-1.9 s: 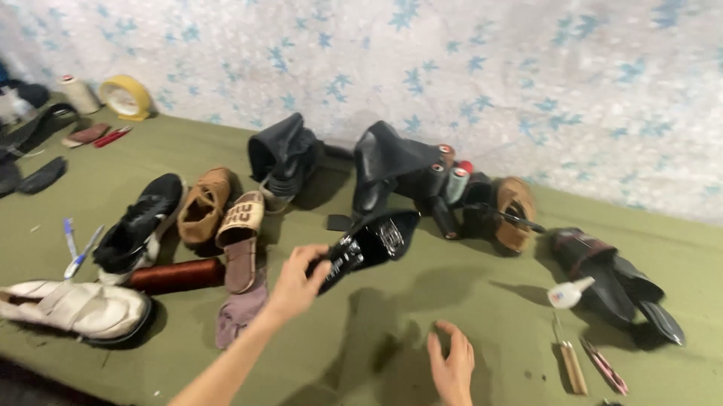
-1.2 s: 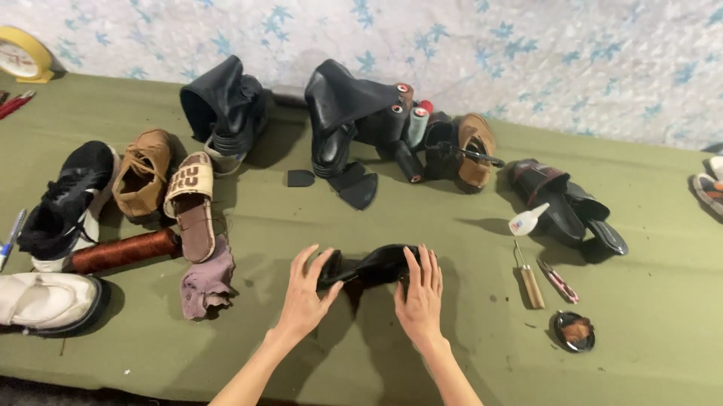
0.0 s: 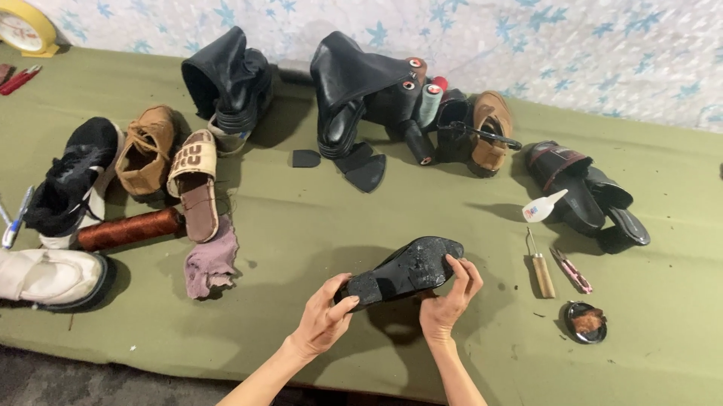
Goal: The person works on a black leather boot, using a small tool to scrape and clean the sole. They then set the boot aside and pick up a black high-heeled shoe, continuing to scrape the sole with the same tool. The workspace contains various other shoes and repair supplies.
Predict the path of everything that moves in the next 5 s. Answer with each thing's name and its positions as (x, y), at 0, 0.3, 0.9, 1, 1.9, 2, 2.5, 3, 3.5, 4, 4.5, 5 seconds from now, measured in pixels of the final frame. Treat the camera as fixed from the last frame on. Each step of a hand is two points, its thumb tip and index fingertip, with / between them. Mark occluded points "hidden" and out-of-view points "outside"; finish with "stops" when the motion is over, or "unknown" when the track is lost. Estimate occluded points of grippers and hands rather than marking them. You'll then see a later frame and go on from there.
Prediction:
black pointed block-heel shoe: (400, 274) (404, 277) (411, 270) (413, 268) (393, 242) (395, 243) (398, 245) (387, 243) (387, 244) (397, 255) (409, 261) (410, 262)
left hand: (346, 298)/(355, 300) (362, 313)/(356, 305) (375, 305)/(368, 277) (376, 306)/(371, 278) (376, 282)/(379, 255) (377, 283)/(379, 260) (372, 283)/(384, 264) (372, 293)/(363, 267) (368, 292)/(361, 267) (374, 299)/(373, 282) (374, 301)/(385, 297) (381, 305)/(384, 296)
right hand: (444, 302)/(448, 260) (447, 298)/(451, 259) (437, 280)/(463, 255) (440, 285)/(464, 252) (390, 290)/(396, 271) (392, 292)/(400, 272) (392, 295)/(400, 273) (377, 296)/(383, 278) (374, 294)/(378, 278) (422, 255)/(429, 245) (432, 259)/(436, 250) (433, 258)/(437, 250)

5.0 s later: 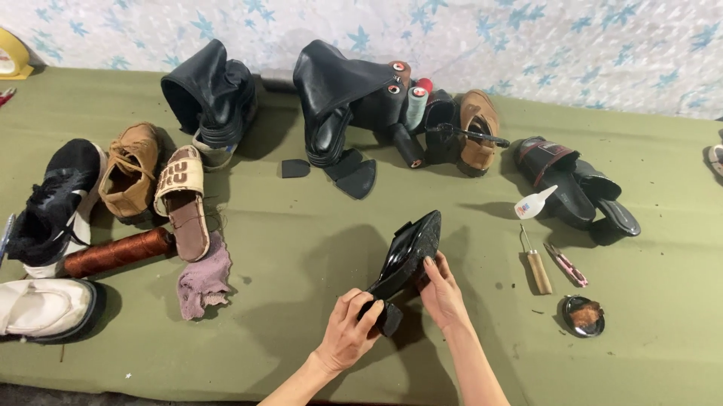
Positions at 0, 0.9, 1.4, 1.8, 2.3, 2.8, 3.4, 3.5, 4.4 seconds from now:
black pointed block-heel shoe: (404, 266) (394, 262) (388, 262) (387, 262) (382, 259) stops
wooden-handled awl: (535, 265) (535, 265) (535, 265) (531, 254) (432, 262) (436, 239) (523, 242) stops
pink thread snips: (566, 265) (566, 265) (566, 265) (566, 265) (566, 265) (566, 265) (561, 257) (561, 260) (389, 244)
left hand: (378, 312)/(380, 303) (390, 322)/(369, 301) (383, 315)/(366, 277) (386, 310)/(370, 279) (374, 310)/(363, 278) stops
right hand: (428, 260)/(430, 252) (401, 270)/(419, 235) (403, 264)/(417, 243) (531, 254)/(550, 263) (436, 274)/(431, 255) (443, 251)/(442, 230) (560, 267)/(574, 265) (564, 266)/(574, 267) (401, 254)/(391, 237)

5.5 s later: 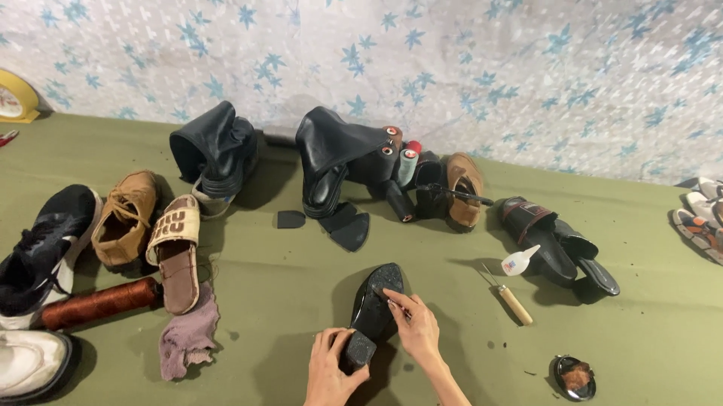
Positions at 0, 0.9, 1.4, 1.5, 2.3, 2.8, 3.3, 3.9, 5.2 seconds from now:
pink thread snips: (392, 300) (406, 307) (399, 302) (399, 302) (401, 307) (408, 302) (402, 303) (416, 303) (424, 298)
right hand: (394, 303)/(384, 293) (399, 305)/(395, 289) (398, 302)/(389, 291) (398, 303)/(390, 290) (395, 306)/(389, 292) (403, 297)/(395, 289) (397, 301)/(387, 291) (406, 301)/(399, 289) (413, 296)/(406, 282)

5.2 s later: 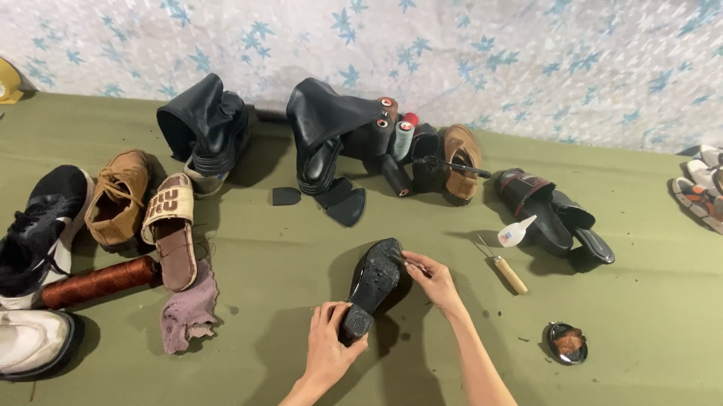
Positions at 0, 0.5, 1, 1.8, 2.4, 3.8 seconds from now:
right hand: (409, 267)/(403, 255) (415, 257)/(408, 247) (415, 257)/(410, 248) (415, 253)/(410, 250) (399, 274)/(391, 263) (401, 271)/(394, 264)

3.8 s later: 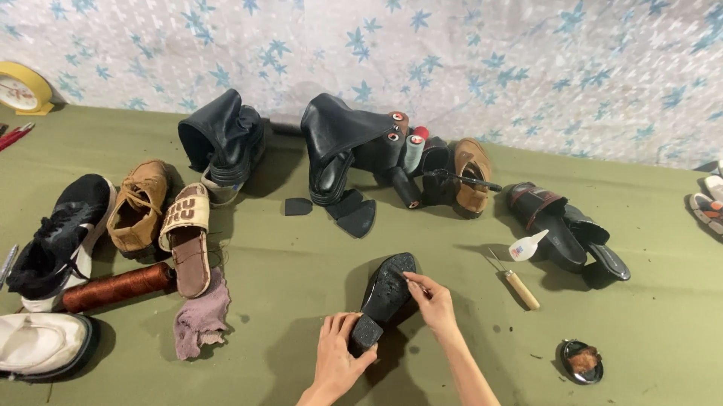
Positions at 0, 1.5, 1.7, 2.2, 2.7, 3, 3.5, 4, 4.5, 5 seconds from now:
pink thread snips: (417, 285) (412, 288) (410, 288) (406, 289) (411, 291) (406, 288) (418, 296) (400, 283) (415, 290) (422, 289)
right hand: (410, 284)/(404, 276) (406, 291)/(401, 281) (404, 290)/(400, 281) (402, 289)/(397, 282) (409, 294)/(403, 285) (400, 290)/(394, 281) (412, 295)/(405, 288) (395, 285)/(388, 277) (409, 292)/(403, 284) (418, 291)/(412, 282)

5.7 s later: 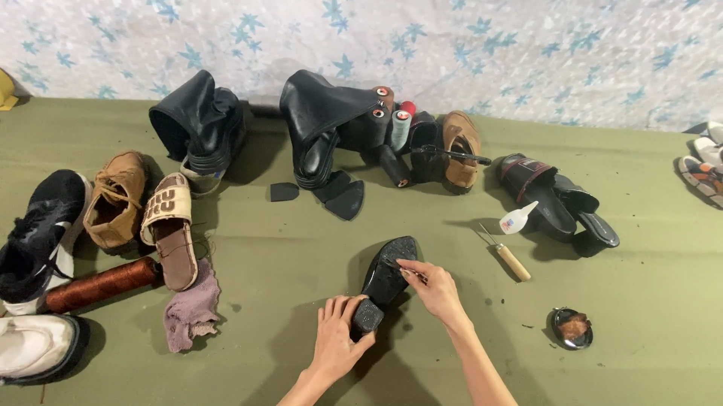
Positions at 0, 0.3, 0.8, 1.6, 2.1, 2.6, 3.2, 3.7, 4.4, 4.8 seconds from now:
pink thread snips: (410, 272) (393, 267) (415, 273) (413, 267) (418, 272) (415, 269) (417, 270) (411, 264) (423, 268) (415, 270)
right hand: (407, 273)/(398, 263) (387, 267)/(381, 256) (416, 272)/(407, 270) (415, 268)/(404, 265) (417, 271)/(407, 267) (412, 269)/(402, 262) (413, 270)/(402, 263) (413, 266)/(400, 260) (420, 269)/(413, 257) (413, 270)/(408, 257)

